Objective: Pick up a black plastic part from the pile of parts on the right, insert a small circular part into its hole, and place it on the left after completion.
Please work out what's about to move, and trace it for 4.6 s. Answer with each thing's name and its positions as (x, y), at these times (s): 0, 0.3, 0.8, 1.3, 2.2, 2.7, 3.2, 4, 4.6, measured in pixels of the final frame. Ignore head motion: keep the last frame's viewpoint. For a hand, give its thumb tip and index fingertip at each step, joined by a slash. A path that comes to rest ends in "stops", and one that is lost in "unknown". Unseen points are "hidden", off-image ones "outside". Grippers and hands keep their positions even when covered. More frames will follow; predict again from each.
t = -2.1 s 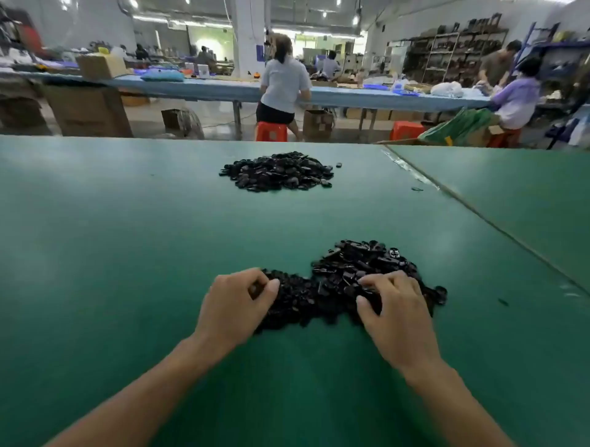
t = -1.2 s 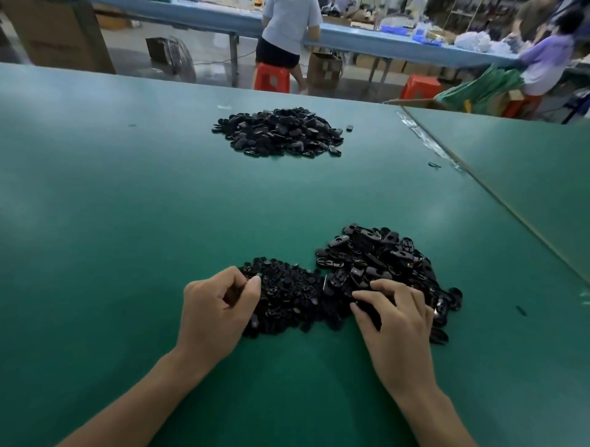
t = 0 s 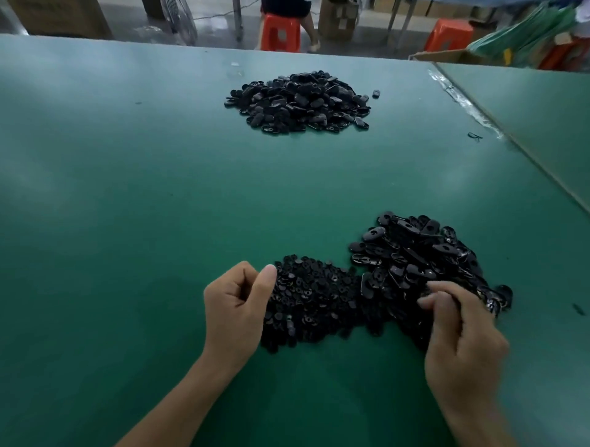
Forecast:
black oval plastic part: hidden (324, 300) (281, 269) (277, 263) (273, 265) (274, 245) (280, 242) (283, 248) (289, 253)
left hand: (271, 267)/(256, 303) (313, 300)/(307, 293) (272, 268)/(267, 272) (267, 267)/(269, 261) (278, 264)/(283, 243) (280, 245)/(265, 232) (275, 239)/(266, 239) (276, 250)/(276, 241) (282, 255)/(283, 249)
right hand: (442, 289)/(427, 281) (317, 308)/(317, 262) (323, 275)/(325, 261) (318, 279)/(317, 275) (319, 273)/(317, 280) (309, 280)/(306, 276) (312, 278)/(312, 282) (310, 271)/(322, 284) (312, 260)/(311, 256)

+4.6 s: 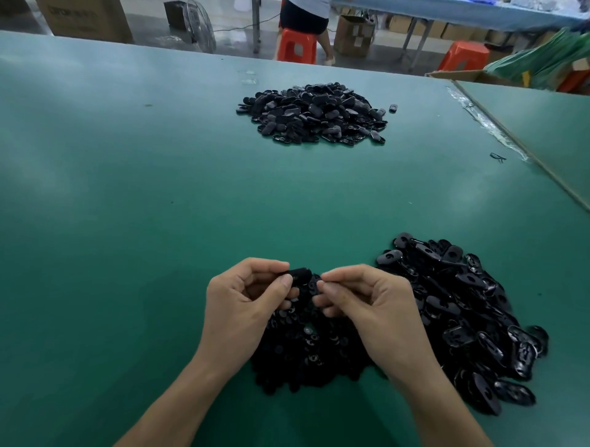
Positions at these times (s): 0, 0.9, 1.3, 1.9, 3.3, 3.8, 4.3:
black oval plastic part: (295, 276) (298, 278) (299, 280) (303, 286) (307, 282) (312, 288) (282, 260)
left hand: (288, 278)/(289, 271) (289, 280)/(289, 271) (294, 283)/(295, 273) (303, 295)/(305, 281) (307, 288)/(310, 269) (318, 290)/(315, 273) (274, 259)/(272, 248)
right hand: (322, 287)/(320, 282) (319, 278)/(321, 266) (311, 282)/(309, 272) (307, 290)/(308, 291) (317, 286)/(310, 280) (326, 283)/(318, 278) (389, 263)/(388, 251)

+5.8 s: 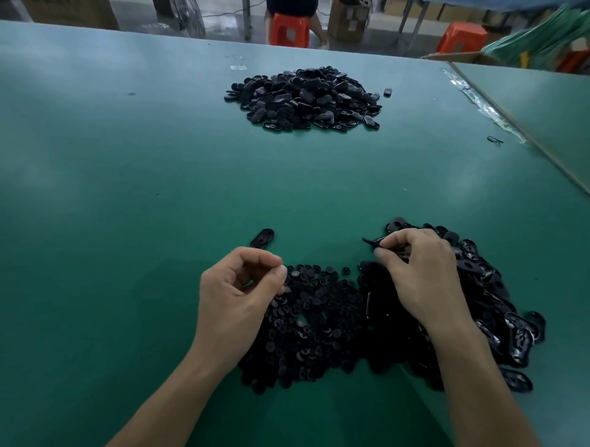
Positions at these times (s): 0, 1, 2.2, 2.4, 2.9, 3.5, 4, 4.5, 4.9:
black oval plastic part: (376, 243) (289, 264) (274, 265) (278, 266) stops
left hand: (282, 268)/(280, 265) (280, 266)/(282, 256) (282, 266)/(278, 250) (279, 262)/(272, 256) (286, 272)/(279, 264) (281, 269)/(278, 261) (280, 268)/(273, 261) (280, 271)/(274, 264) (281, 270)/(278, 260)
right hand: (377, 250)/(381, 250) (338, 266)/(344, 269) (303, 259)/(299, 258) (300, 263)/(293, 262) (293, 267)/(286, 264) (292, 268)/(288, 268) (289, 267)/(285, 267) (290, 266)/(282, 267) (291, 264)/(287, 268)

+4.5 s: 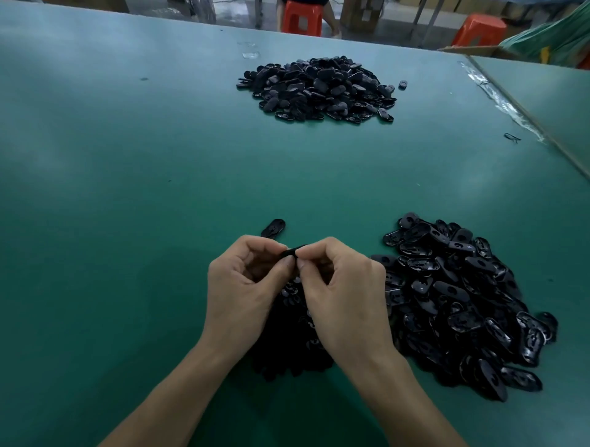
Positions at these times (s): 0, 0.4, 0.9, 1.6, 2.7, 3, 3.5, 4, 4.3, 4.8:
black oval plastic part: (291, 253) (295, 252) (297, 251) (289, 254) (298, 260) (294, 259) (245, 220) (246, 211) stops
left hand: (292, 261)/(287, 254) (293, 260)/(291, 250) (299, 260)/(291, 248) (297, 261)/(286, 248) (302, 266)/(298, 245) (298, 265)/(292, 247) (254, 236)/(235, 209) (276, 242)/(264, 213) (291, 253)/(289, 242) (287, 251)/(285, 244)
right hand: (302, 256)/(294, 258) (304, 254)/(300, 258) (303, 254)/(313, 262) (299, 258)/(295, 263) (308, 265)/(306, 262) (306, 263)/(300, 260) (387, 251)/(396, 234) (387, 253)/(395, 240) (403, 247)/(402, 249) (384, 258)/(383, 252)

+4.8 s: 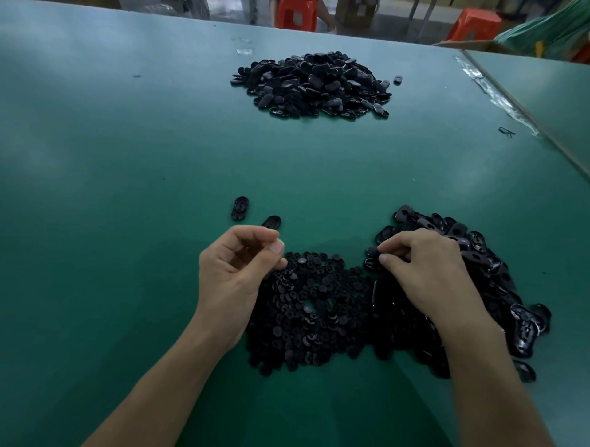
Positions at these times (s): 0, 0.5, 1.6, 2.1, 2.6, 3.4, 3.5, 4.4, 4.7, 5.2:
black oval plastic part: (377, 253) (373, 252) (311, 254) (297, 248) (286, 245) (285, 241) (284, 240) (286, 240) (291, 246) (292, 252)
left hand: (282, 247)/(280, 240) (282, 247)/(280, 240) (291, 249)/(294, 242) (290, 257)/(275, 234) (292, 247)/(292, 244) (287, 246)/(287, 232) (286, 245)/(286, 230) (293, 253)/(284, 230) (298, 255)/(295, 231) (304, 262)/(299, 240)
right hand: (380, 253)/(378, 247) (362, 257)/(369, 251) (294, 257)/(286, 238) (285, 277)/(285, 234) (298, 251)/(297, 248) (295, 274)/(297, 271) (296, 274)/(298, 273) (307, 247)/(301, 233) (307, 251)/(301, 244) (302, 258)/(299, 249)

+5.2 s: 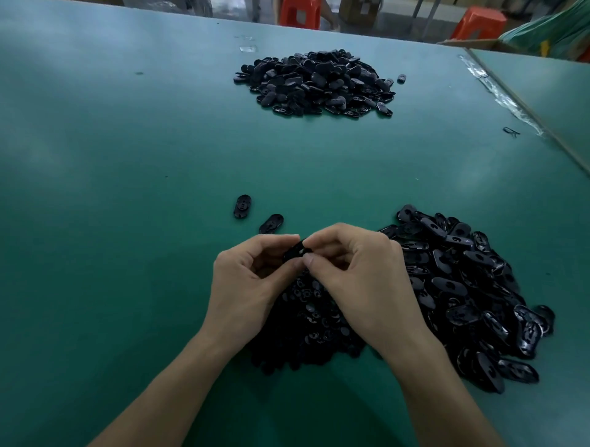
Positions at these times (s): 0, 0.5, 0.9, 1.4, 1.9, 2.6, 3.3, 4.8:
black oval plastic part: (295, 251) (296, 254) (296, 250) (292, 247) (304, 259) (303, 257) (302, 257) (248, 213)
left hand: (307, 261)/(302, 239) (306, 261)/(306, 243) (301, 261)/(305, 240) (297, 252)/(297, 239) (307, 267)/(303, 248) (304, 263)/(298, 240) (304, 261)/(300, 243) (293, 247)/(293, 232)
right hand: (305, 257)/(301, 248) (305, 255)/(302, 255) (306, 254)/(304, 252) (303, 255)/(295, 247) (313, 264)/(306, 255) (310, 262)/(309, 258) (312, 260)/(308, 256) (373, 217)/(375, 209)

